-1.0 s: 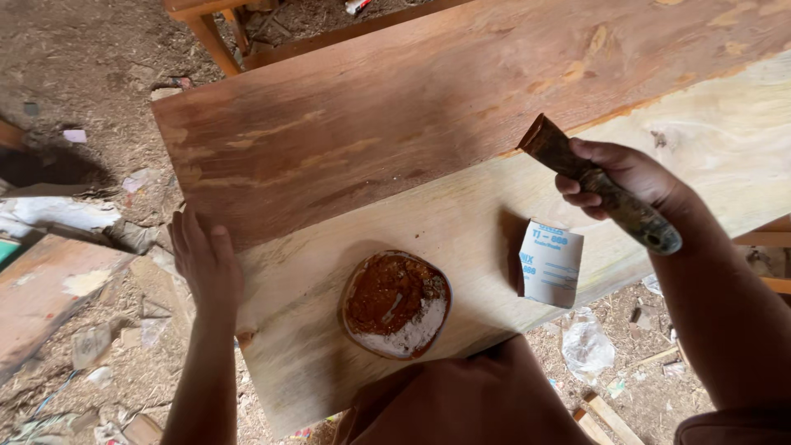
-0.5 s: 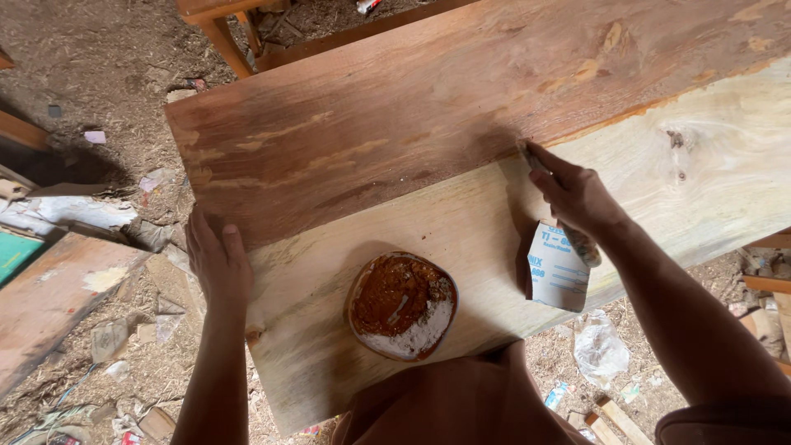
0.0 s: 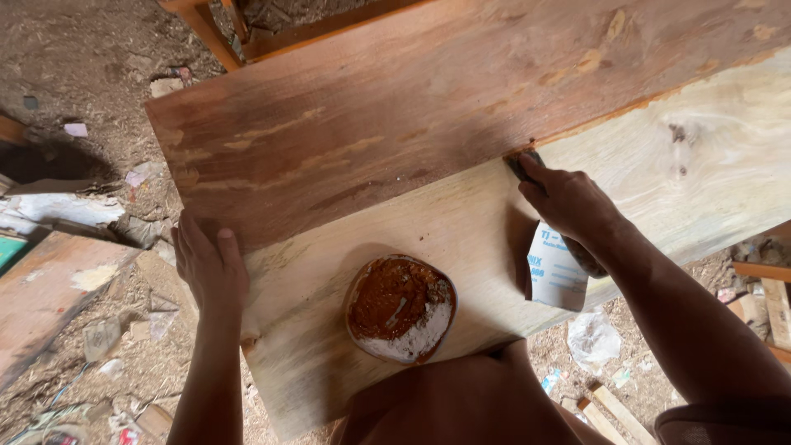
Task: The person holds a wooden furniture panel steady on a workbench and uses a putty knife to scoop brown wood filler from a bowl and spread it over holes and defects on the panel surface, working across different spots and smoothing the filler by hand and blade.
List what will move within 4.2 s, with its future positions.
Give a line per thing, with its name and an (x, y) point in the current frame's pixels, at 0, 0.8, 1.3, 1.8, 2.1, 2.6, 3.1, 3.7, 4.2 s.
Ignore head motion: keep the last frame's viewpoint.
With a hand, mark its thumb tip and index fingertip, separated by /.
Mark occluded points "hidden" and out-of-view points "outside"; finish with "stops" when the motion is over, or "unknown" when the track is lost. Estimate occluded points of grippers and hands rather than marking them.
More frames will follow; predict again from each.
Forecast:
putty knife with a worn handle: (554, 211) (554, 212) (561, 211) (539, 220) (533, 222) (521, 228) (595, 188) (559, 173) (315, 358)
left hand: (226, 227)/(183, 211) (232, 228)/(186, 213) (235, 230)/(187, 213) (236, 230)/(190, 214) (239, 232)/(191, 215) (240, 232)/(192, 215) (238, 231)/(190, 215) (254, 228)/(204, 211) (213, 196)/(167, 178)
right hand: (522, 184)/(523, 154) (526, 185)/(527, 154) (530, 182)/(529, 152) (512, 193)/(514, 161) (502, 196)/(504, 162) (493, 202)/(496, 168) (555, 154)/(553, 139) (511, 152)/(530, 172) (255, 357)/(251, 362)

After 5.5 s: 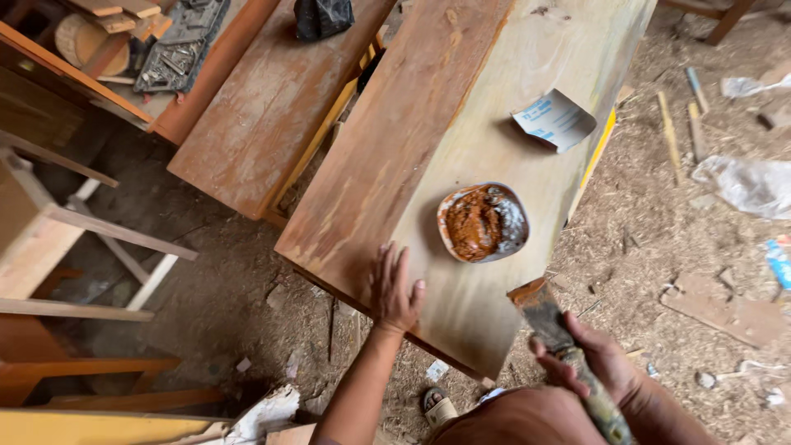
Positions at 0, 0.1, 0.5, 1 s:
putty knife with a worn handle: (570, 358) (545, 372) (551, 366) (522, 312)
left hand: (421, 277)/(404, 245) (428, 277)/(413, 246) (432, 272)/(421, 247) (416, 254)/(412, 232)
right hand: (573, 314)/(543, 347) (554, 327)/(520, 358) (562, 320)/(529, 345) (540, 269)/(507, 278)

